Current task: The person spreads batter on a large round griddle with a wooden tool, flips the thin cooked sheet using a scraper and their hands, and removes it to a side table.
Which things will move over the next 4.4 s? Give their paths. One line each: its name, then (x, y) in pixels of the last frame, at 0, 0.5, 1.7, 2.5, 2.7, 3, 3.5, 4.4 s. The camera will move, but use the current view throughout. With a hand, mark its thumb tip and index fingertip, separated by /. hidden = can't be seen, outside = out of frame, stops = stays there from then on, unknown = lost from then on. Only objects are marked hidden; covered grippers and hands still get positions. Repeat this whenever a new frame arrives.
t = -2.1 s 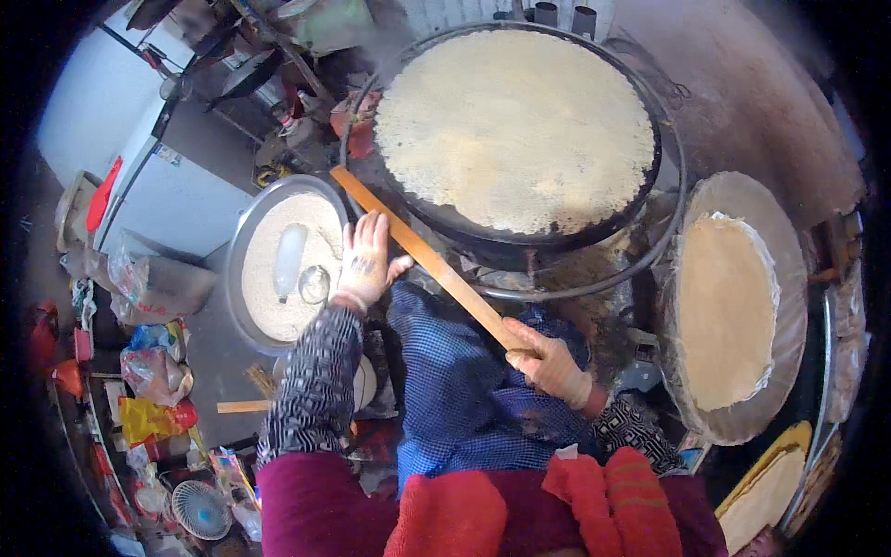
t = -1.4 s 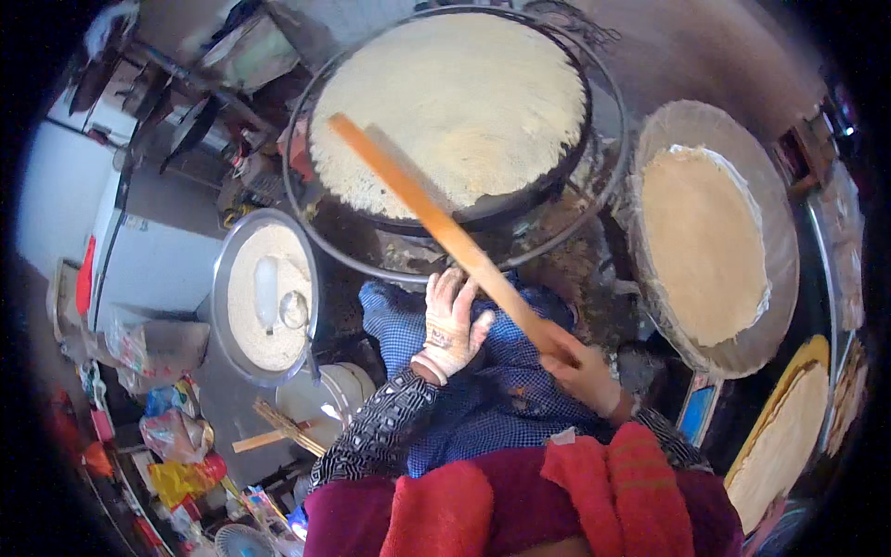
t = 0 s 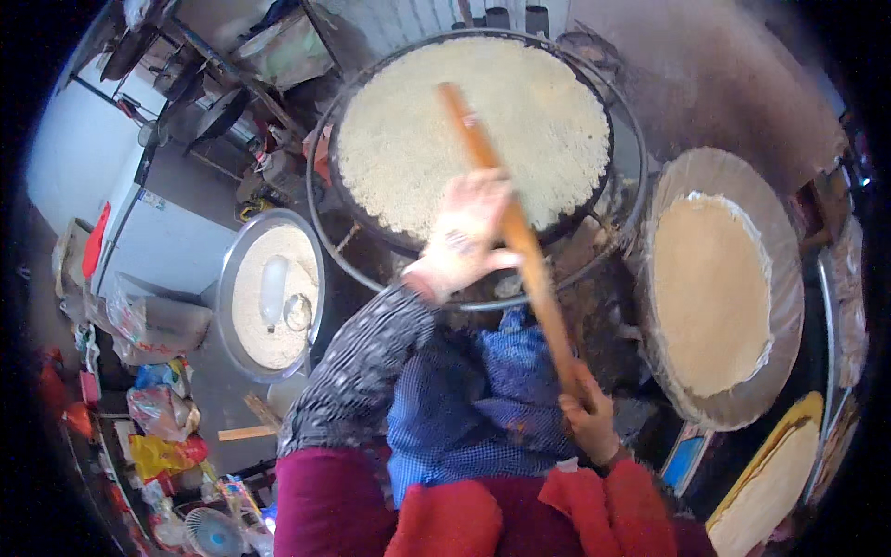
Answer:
long flat wooden spreader: (518, 237) (525, 183) (457, 253) (498, 258) (438, 275) (438, 284) (528, 200) (558, 249)
left hand: (524, 264)/(506, 186) (521, 184)/(510, 146) (500, 332)/(487, 308) (494, 269)/(485, 211) (433, 268)/(417, 221) (434, 293)/(408, 228) (526, 192)/(513, 157) (547, 259)/(536, 189)
right hand: (562, 399)/(570, 368) (572, 291)/(563, 273) (529, 365)/(533, 338) (546, 391)/(544, 364) (507, 381)/(508, 347) (524, 405)/(528, 369) (559, 321)/(558, 298) (590, 407)/(603, 373)

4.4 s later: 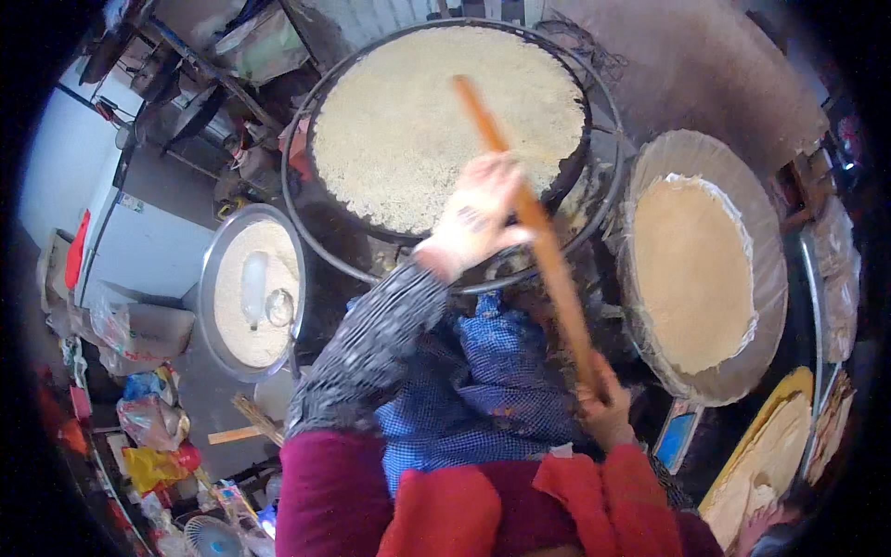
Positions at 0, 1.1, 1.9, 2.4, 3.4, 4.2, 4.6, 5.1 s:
long flat wooden spreader: (536, 230) (465, 231) (542, 107) (368, 340) hidden hidden hidden hidden
left hand: (525, 238)/(511, 170) (444, 301)/(433, 281) (328, 258)/(330, 258) (510, 338)/(508, 319) outside outside outside/(497, 549) (443, 531)/(470, 511)
right hand: (577, 384)/(588, 350) (557, 336)/(551, 310) (586, 192)/(585, 170) (495, 396)/(475, 375) outside outside outside (568, 535)/(548, 521)

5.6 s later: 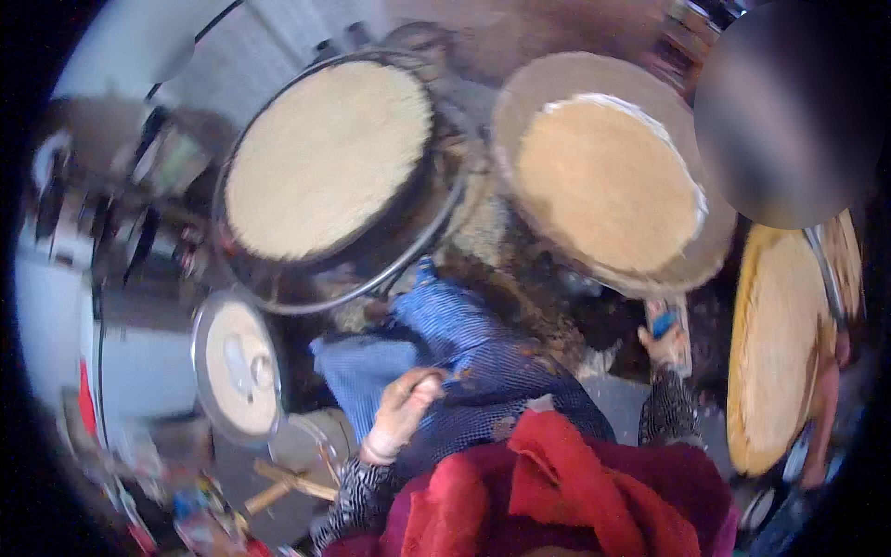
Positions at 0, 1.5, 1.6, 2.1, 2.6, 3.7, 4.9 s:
blue scraper: (664, 323) (341, 235) (329, 248) (334, 253) (334, 255) (272, 259) (258, 257)
large thin pancake: (329, 159) (329, 159) (329, 159) (329, 159) (329, 159) (302, 162) (294, 160)
round rotating griddle with metal ring: (334, 170) (327, 176) (315, 180) (316, 179) (316, 179) (316, 179) (326, 179)
left hand: (433, 384)/(442, 380) (312, 317)/(309, 320) (365, 304)/(359, 307) (378, 346)/(346, 331) (373, 344)/(346, 335) (371, 338)/(348, 331) (268, 310)/(268, 301)
right hand: (647, 337)/(679, 319) (379, 223)/(373, 220) (373, 226)/(367, 225) (372, 225)/(370, 225) (372, 224)/(368, 223) (319, 235)/(310, 230) (309, 246)/(299, 237)

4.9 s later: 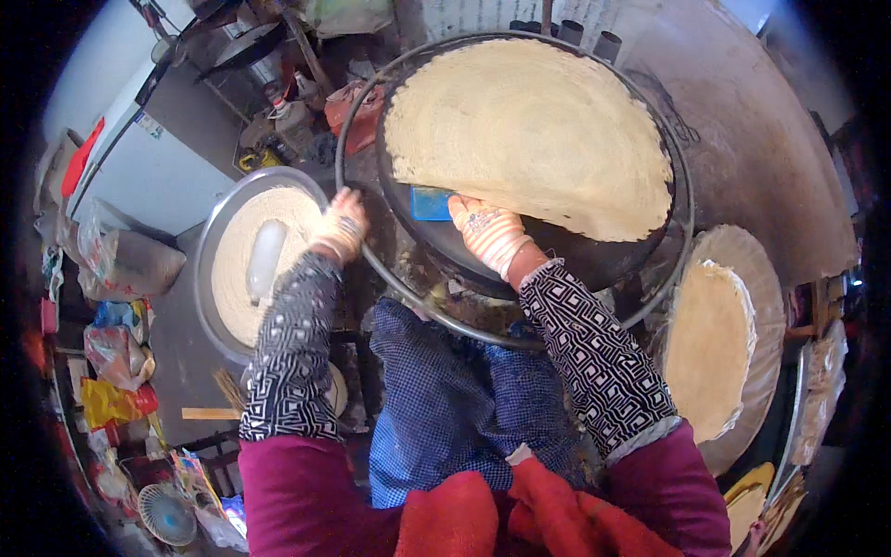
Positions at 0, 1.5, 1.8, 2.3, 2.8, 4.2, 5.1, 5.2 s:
blue scraper: (436, 205) (466, 147) (488, 142) (662, 237) (646, 479) hidden hidden hidden
large thin pancake: (529, 128) (577, 140) (576, 141) (552, 171) stops
round rotating griddle with metal ring: (523, 164) (544, 181) stops
left hand: (358, 232)/(364, 221) (455, 367)/(431, 342) (462, 365)/(437, 341) (454, 350)/(427, 336) (426, 317)/(412, 306) (465, 385)/(427, 353) (404, 286)/(412, 257) (416, 297)/(423, 273)
right hand: (468, 218)/(461, 198) (485, 159)/(485, 149) (497, 155)/(505, 145) (658, 268)/(660, 262) (631, 496)/(633, 492) (644, 442)/(642, 440) (543, 339)/(561, 305) (533, 322)/(548, 288)

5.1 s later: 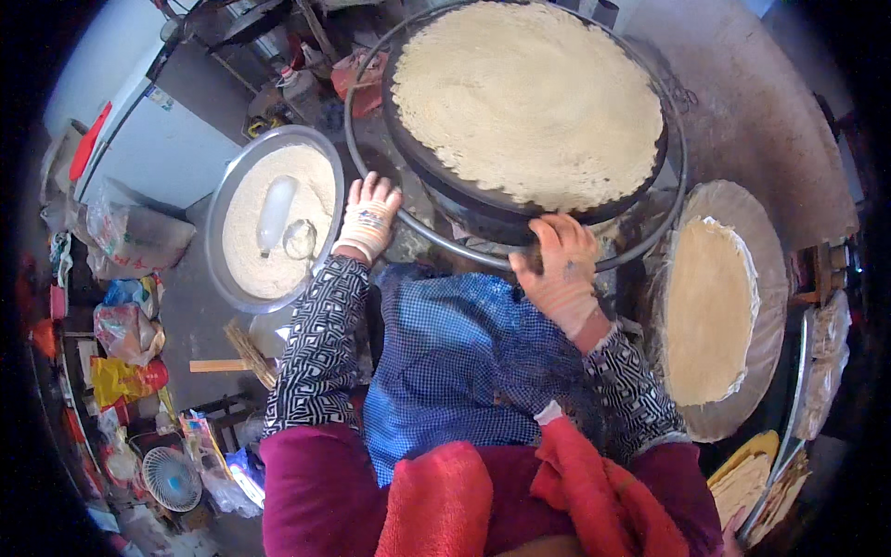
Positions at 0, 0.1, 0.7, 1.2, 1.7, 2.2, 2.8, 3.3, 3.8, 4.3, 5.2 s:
large thin pancake: (526, 106) (526, 106) (524, 78) (540, 104) (538, 138) (687, 242) (745, 328) (702, 315) (704, 308) stops
round rotating griddle with metal ring: (523, 117) (524, 122) (525, 118) (532, 121) (532, 121) (530, 109) (526, 114) (512, 114) (528, 122) (524, 146) (524, 146)
left hand: (389, 220)/(397, 192) (402, 232)/(408, 208) (485, 278)/(479, 261) (512, 300)/(504, 251) (545, 252)/(532, 217) (442, 256)/(445, 226) (437, 251)/(425, 234) (398, 243)/(390, 228) (500, 282)/(486, 260) (415, 337)/(397, 306) (422, 331)/(406, 304)
right hand: (520, 259)/(536, 223) (509, 244)/(523, 208) (563, 149)/(566, 143) (621, 205)/(618, 176) (632, 215)/(625, 212) (799, 243)/(801, 246) (735, 285)/(735, 283) (647, 323)/(648, 325) (642, 295)/(643, 293) (555, 251)/(548, 246) (539, 240)/(552, 237)

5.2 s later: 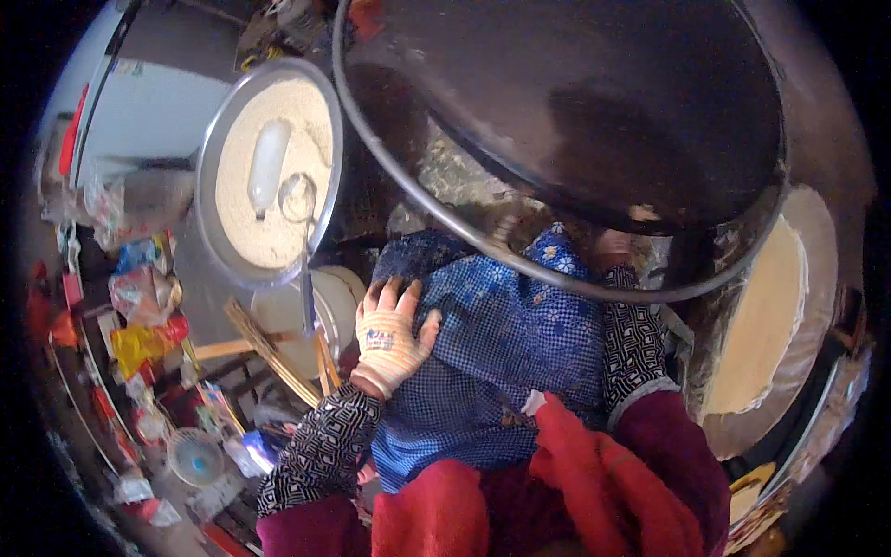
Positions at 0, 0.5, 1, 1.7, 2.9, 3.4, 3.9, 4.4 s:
round rotating griddle with metal ring: (574, 91) (574, 91) (574, 91) (574, 91) (574, 91) (574, 91) (595, 61) (572, 50)
left hand: (435, 320)/(416, 284) (497, 250)/(484, 228) (481, 166)/(497, 160) (491, 167)/(498, 161) (479, 170)/(487, 165) (399, 149)/(426, 135) (530, 263)/(534, 264) unknown
right hand: (593, 197)/(608, 193) (613, 236)/(618, 231) (592, 371)/(631, 342) (590, 367)/(631, 337) (584, 362)/(625, 333) (593, 359)/(629, 331) (640, 315)/(633, 308) (676, 182)/(666, 174)

